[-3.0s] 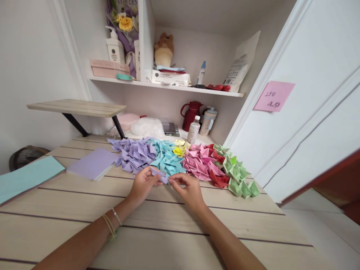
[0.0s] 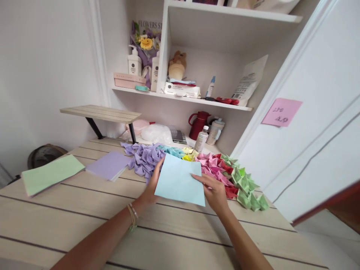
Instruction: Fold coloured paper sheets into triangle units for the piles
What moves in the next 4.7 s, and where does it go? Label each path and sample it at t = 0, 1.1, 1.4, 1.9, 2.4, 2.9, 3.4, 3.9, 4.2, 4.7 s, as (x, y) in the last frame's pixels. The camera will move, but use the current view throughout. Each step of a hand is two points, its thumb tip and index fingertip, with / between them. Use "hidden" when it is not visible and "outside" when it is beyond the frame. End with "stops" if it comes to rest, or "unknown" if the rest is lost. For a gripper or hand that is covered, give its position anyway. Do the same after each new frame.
light blue paper sheet: (180, 181) (177, 171) (176, 173) (177, 171) (179, 172) (180, 176) (182, 184) (183, 188) (183, 193) (181, 193)
right hand: (199, 184)/(193, 177) (189, 190)/(187, 187) (191, 184)/(190, 186) (190, 186)/(188, 184) (192, 187)/(189, 184) (192, 184)/(191, 178) (192, 186)/(193, 193) (191, 189)/(189, 177) (190, 188)/(187, 184) (190, 190)/(186, 185)

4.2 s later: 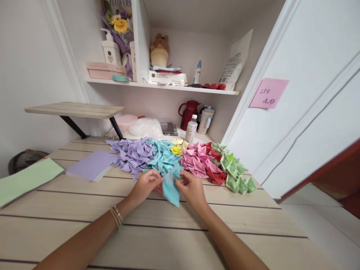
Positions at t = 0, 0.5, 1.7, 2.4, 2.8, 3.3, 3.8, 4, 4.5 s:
light blue paper sheet: (172, 186) (169, 186) (167, 176) (168, 179) (167, 177) (166, 173) (164, 174) (165, 175) (170, 176)
left hand: (163, 180)/(161, 180) (167, 185)/(165, 176) (162, 181)/(161, 170) (160, 175)/(160, 171) (164, 185)/(163, 171) (163, 178)/(163, 172) (163, 179)/(162, 175) (163, 181)/(163, 172) (163, 180)/(165, 175)

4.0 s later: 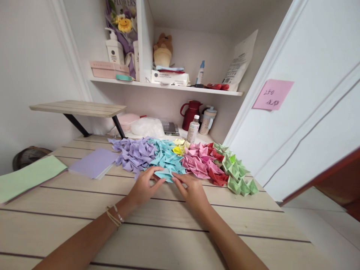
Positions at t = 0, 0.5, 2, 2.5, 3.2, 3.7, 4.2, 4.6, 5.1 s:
light blue paper sheet: (166, 175) (171, 176) (168, 178) (170, 179) (168, 184) (162, 180) (167, 180) (178, 152) hidden
left hand: (165, 180)/(164, 171) (164, 179)/(167, 174) (166, 183)/(169, 175) (167, 182)/(166, 180) (165, 178)/(165, 179) (169, 188)/(167, 182) (165, 179)/(162, 173) (168, 183)/(166, 178) (167, 177)/(169, 177)
right hand: (175, 181)/(170, 174) (176, 178)/(176, 176) (173, 183)/(169, 174) (175, 184)/(174, 180) (172, 184)/(169, 186) (171, 185)/(169, 184) (173, 182)/(172, 178) (185, 161)/(185, 152) (94, 179)/(92, 172)

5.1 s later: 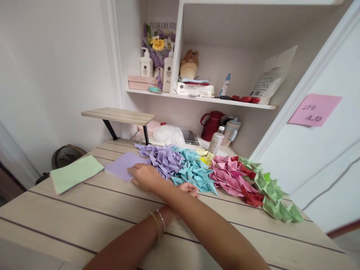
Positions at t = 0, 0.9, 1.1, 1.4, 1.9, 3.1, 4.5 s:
light green paper sheet: (76, 173) (99, 172) (163, 168) (199, 179) (198, 183) (200, 182) (200, 180)
right hand: (131, 181)/(129, 175) (113, 170)/(109, 169) (181, 167)/(179, 164) (222, 179)/(220, 173) (221, 185)/(218, 184) (218, 206)/(215, 200) (216, 196)/(213, 189)

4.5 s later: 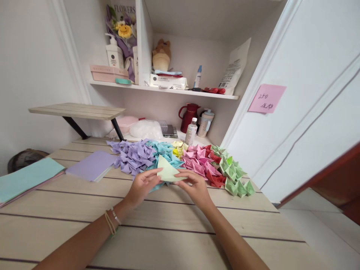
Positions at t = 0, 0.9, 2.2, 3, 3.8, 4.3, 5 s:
light green paper sheet: (168, 171) (168, 178) (164, 188) (172, 181) (169, 181) (166, 177) (168, 184)
left hand: (161, 179)/(163, 170) (165, 181)/(166, 178) (162, 179)/(161, 176) (164, 184)/(162, 178) (164, 183)/(164, 175) (163, 180)/(164, 176) (161, 189)/(172, 179)
right hand: (176, 184)/(175, 178) (174, 183)/(178, 177) (174, 189)/(172, 186) (180, 176)/(183, 174) (178, 180)/(174, 174) (172, 185)/(170, 178) (175, 185)/(170, 183)

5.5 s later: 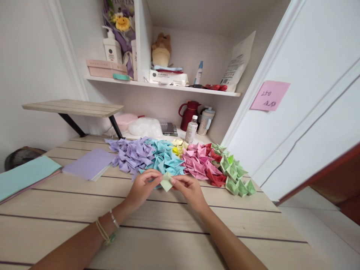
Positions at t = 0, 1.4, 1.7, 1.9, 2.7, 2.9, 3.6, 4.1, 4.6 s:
light green paper sheet: (166, 182) (167, 180) (167, 180) (165, 181) (167, 180) (166, 184) (166, 190) (168, 186) (166, 173)
left hand: (162, 179)/(164, 181) (165, 186)/(168, 184) (165, 186)/(166, 189) (165, 188)/(164, 193) (163, 181)/(164, 176) (164, 182)/(163, 177) (164, 182)/(165, 183) (168, 189)/(169, 180) (164, 180)/(163, 173)
right hand: (173, 181)/(170, 181) (172, 188)/(170, 171) (171, 188)/(170, 171) (170, 188)/(167, 174) (176, 183)/(171, 177) (173, 184)/(170, 180) (169, 189)/(168, 190) (173, 184)/(169, 185) (178, 177)/(177, 177)

